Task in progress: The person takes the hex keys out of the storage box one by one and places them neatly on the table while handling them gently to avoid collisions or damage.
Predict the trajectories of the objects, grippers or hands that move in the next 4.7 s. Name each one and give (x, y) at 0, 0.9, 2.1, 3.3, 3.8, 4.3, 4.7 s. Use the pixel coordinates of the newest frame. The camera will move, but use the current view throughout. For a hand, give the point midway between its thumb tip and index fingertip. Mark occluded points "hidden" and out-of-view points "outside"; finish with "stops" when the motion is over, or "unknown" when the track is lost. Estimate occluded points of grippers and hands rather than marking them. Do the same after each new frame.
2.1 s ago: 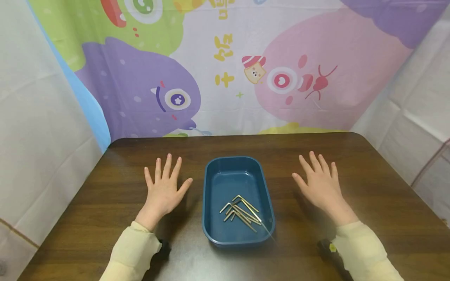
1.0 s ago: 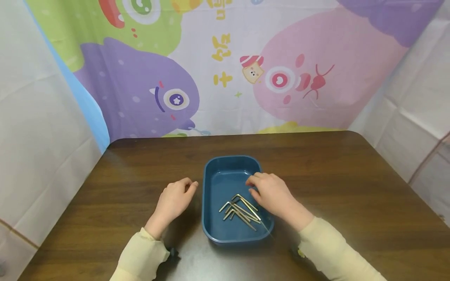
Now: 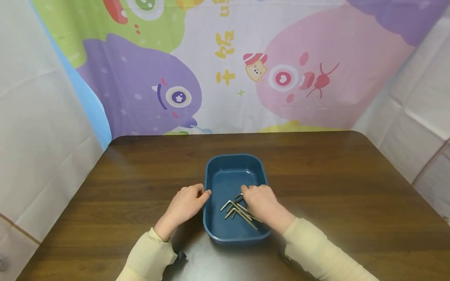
small brass hex key: (240, 194) (241, 196) (249, 173) (283, 175) (283, 184) stops
right hand: (245, 195) (246, 200) (251, 179) (280, 177) (279, 187) stops

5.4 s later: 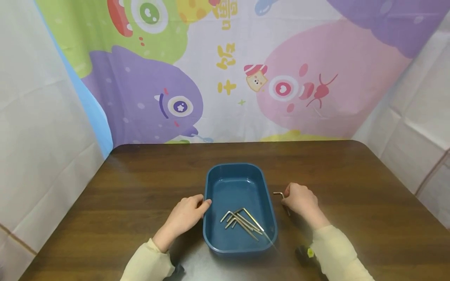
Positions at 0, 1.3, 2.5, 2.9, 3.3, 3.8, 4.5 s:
brass hex key: (251, 216) (251, 216) (239, 212) (239, 212) (240, 210) (243, 204) (253, 190)
right hand: (280, 196) (241, 202) (239, 206) (238, 206) (242, 204) (243, 202) (250, 190)

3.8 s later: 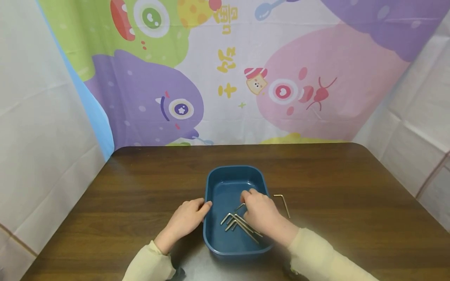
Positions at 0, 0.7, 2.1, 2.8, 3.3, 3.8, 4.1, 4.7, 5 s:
brass hex key: (243, 205) (252, 191) (293, 195) (297, 202) stops
right hand: (244, 203) (250, 192) (288, 184) (291, 193) (291, 195) (290, 194) (287, 190) (269, 189) (260, 192)

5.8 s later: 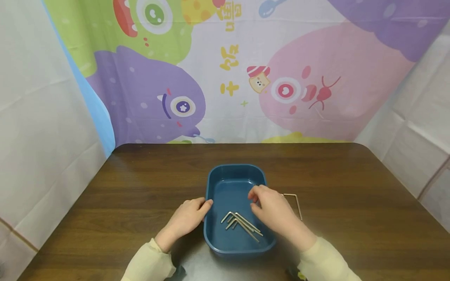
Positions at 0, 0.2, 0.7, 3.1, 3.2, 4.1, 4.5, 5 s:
brass hex key: (245, 224) (245, 224) (245, 224) (235, 220) (235, 219) (243, 207) (248, 199) (256, 192)
right hand: (248, 199) (244, 202) (236, 211) (237, 214) (237, 213) (242, 205) (246, 197) (254, 191)

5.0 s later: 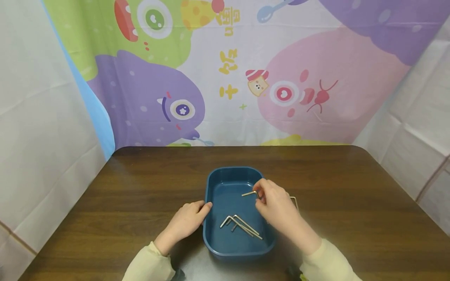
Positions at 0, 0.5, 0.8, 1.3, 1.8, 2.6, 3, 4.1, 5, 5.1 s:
brass hex key: (255, 193) (266, 185) (275, 181) (290, 179) (300, 186) (309, 201) (310, 204) (309, 205) stops
right hand: (253, 193) (263, 185) (272, 181) (285, 178) (294, 180) (302, 191) (303, 194) (302, 197) (295, 190) (292, 188)

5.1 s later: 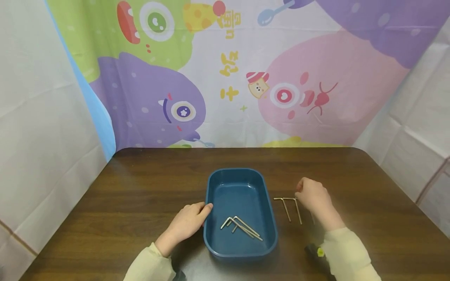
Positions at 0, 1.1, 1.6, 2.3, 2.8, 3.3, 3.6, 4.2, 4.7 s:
brass hex key: (237, 223) (237, 223) (237, 223) (237, 223) (233, 220) (234, 221) (234, 219) (240, 208) (255, 196)
right hand: (292, 189) (243, 198) (232, 210) (231, 220) (234, 217) (235, 217) (234, 215) (240, 207) (253, 198)

